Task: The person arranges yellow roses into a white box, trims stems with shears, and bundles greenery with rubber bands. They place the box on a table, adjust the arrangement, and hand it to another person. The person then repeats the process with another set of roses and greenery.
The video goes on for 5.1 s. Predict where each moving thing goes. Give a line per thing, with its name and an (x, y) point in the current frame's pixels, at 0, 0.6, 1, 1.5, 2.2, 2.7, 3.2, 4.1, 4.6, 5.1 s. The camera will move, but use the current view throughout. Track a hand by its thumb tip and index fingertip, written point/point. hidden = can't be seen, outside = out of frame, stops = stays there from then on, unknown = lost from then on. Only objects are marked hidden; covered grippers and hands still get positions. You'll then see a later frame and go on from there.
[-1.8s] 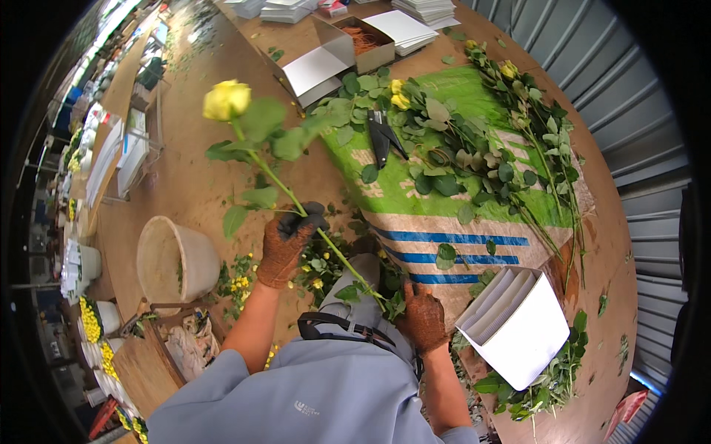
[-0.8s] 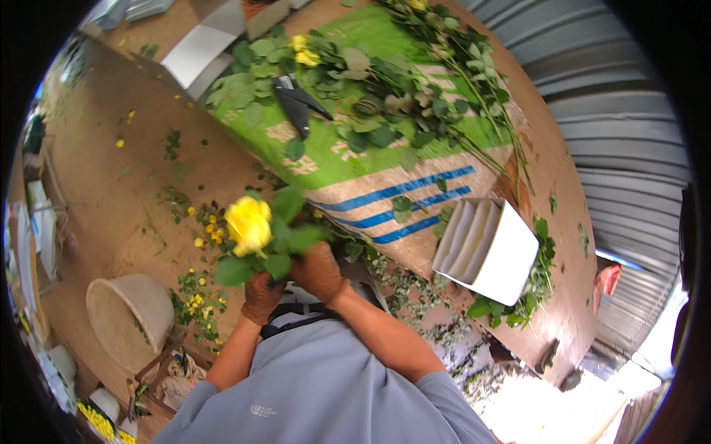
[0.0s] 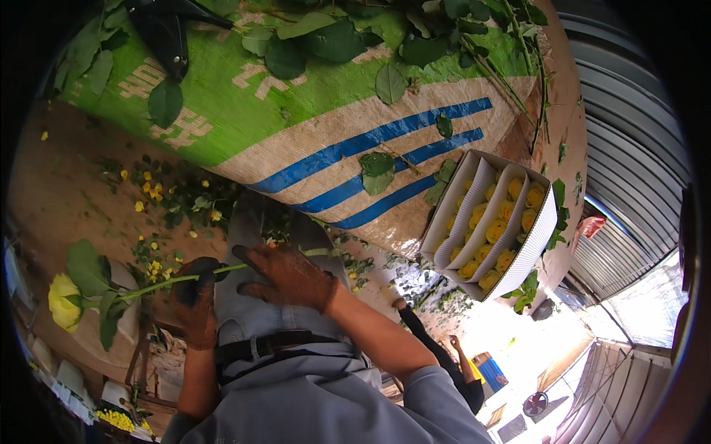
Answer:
long-stemmed yellow rose: (167, 284) (150, 287) (166, 275) (180, 242) (198, 254) (227, 238) (281, 154) (432, 205) (429, 178) (449, 182)
left hand: (204, 276)/(203, 262) (67, 289)/(56, 257) (63, 261)/(44, 245) (88, 238)/(64, 215) (94, 238)/(96, 237) (114, 206)/(112, 201) (134, 162)/(142, 107) (330, 154)/(318, 133) (437, 200)/(426, 171) (464, 256)/(472, 178)
right hand: (251, 282)/(250, 250) (293, 306)/(288, 274) (375, 299)/(376, 266) (368, 257)/(374, 211) (345, 281)/(327, 260) (405, 263)/(435, 226) (458, 244)/(479, 214) (536, 268)/(545, 253) (532, 255)/(533, 253) (542, 260)/(543, 256)

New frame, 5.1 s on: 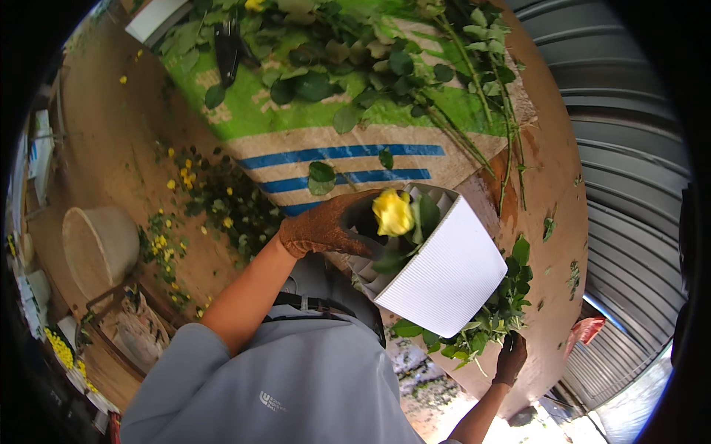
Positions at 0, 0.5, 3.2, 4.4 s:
long-stemmed yellow rose: (405, 224) (433, 254) (349, 183) hidden
left hand: (374, 258)/(394, 194) (394, 267)/(419, 221) (307, 171)/(316, 140) unknown
right hand: (509, 337)/(512, 333) (506, 333)/(509, 324) (483, 325)/(496, 313) unknown

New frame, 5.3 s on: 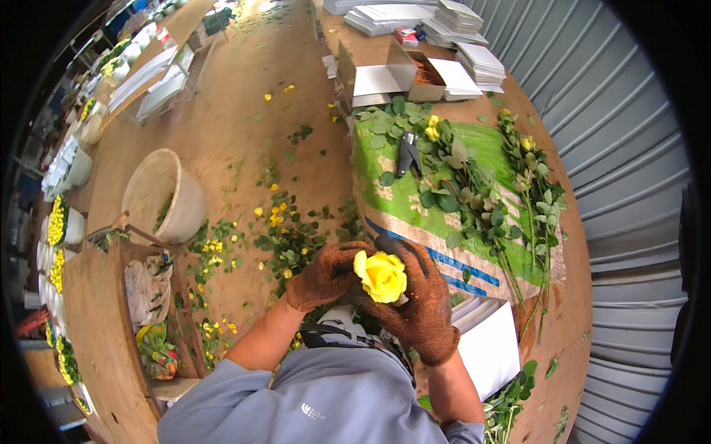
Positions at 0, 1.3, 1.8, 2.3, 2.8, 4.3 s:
long-stemmed yellow rose: (467, 194) (469, 203) (481, 200) (511, 213) (487, 220) (368, 149)
leafy yellow rose with small bloom: (475, 180) (474, 173) (493, 177) (520, 202) hidden (453, 241)
left hand: (364, 282)/(371, 263) (438, 191)/(444, 174) (446, 178)/(446, 174) (498, 290)/(508, 276) (487, 243)/(501, 238) (322, 99)/(327, 75)
right hand: (365, 294)/(383, 245) (481, 227)/(487, 220) (493, 225)/(505, 209) (518, 350)/(508, 345) outside (494, 227)/(491, 210)

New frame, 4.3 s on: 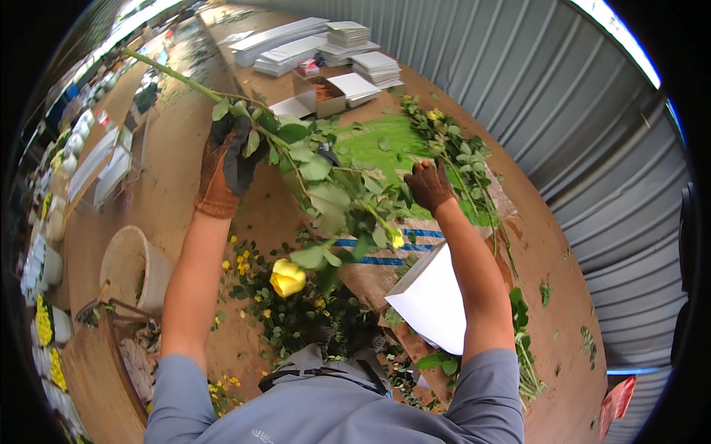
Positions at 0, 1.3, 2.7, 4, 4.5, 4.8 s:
long-stemmed yellow rose: (283, 155) (266, 237) (347, 331) (306, 338) (257, 285) (264, 289)
leafy yellow rose with small bloom: (372, 200) (449, 172) stops
left hand: (236, 123)/(237, 107) (240, 250)/(252, 241) (348, 340)/(347, 327) (300, 315)/(306, 316) (234, 247)/(243, 250) (234, 273)/(242, 274)
right hand: (417, 187)/(410, 175) (419, 205)/(422, 177) (346, 359)/(361, 340) (377, 424)/(386, 422) (332, 343)/(342, 324) (310, 334)/(308, 336)

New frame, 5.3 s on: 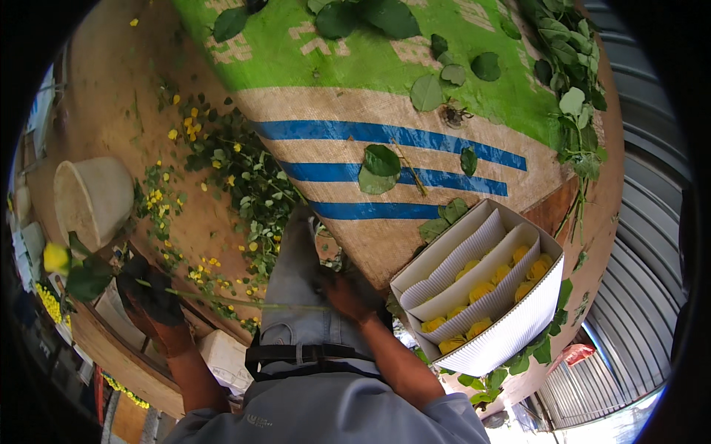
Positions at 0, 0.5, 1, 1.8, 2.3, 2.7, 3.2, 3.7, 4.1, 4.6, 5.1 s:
long-stemmed yellow rose: (183, 294) (168, 260) (209, 275) (312, 197) (303, 181) (307, 137) (278, 99) (336, 140) (364, 156) (367, 204) (408, 176)
left hand: (136, 280)/(141, 261) (146, 251)/(147, 225) (108, 198)/(101, 169) (207, 141)/(227, 101) (249, 128)/(238, 91) (223, 88)/(239, 74) (231, 78)/(241, 47) (310, 116)/(309, 91) (461, 264)/(460, 223) (464, 303)/(472, 279) (420, 264)/(434, 198)
right hand: (312, 282)/(309, 276) (290, 312)/(280, 282) (435, 426)/(441, 396) (540, 401)/(522, 388) (538, 399)/(539, 386) (509, 385)/(524, 376) (490, 365)/(518, 344) (507, 360)/(539, 341) (513, 364)/(545, 345) (508, 360)/(527, 351) (512, 366)/(520, 359)

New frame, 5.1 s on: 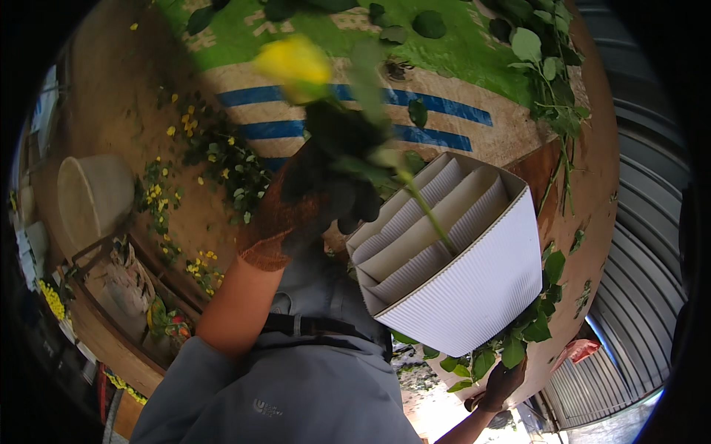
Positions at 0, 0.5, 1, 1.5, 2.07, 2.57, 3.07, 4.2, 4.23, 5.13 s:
long-stemmed yellow rose: (372, 144) (491, 224) (506, 291) (497, 349) hidden hidden hidden hidden hidden hidden
left hand: (344, 194)/(372, 142) (421, 273)/(446, 236) (431, 278)/(465, 204) (429, 270)/(464, 217) (433, 276)/(459, 252) (432, 275)/(456, 246) (432, 267)/(458, 226) (474, 400)/(501, 387) (477, 401)/(504, 390) (455, 405)/(478, 394)
right hand: (507, 356)/(515, 348) (494, 369)/(503, 358) (504, 364)/(511, 354) (523, 370)/(522, 365) (525, 365)/(527, 359) (528, 365)/(531, 358) (523, 369)/(528, 361) (499, 344)/(503, 344) stops

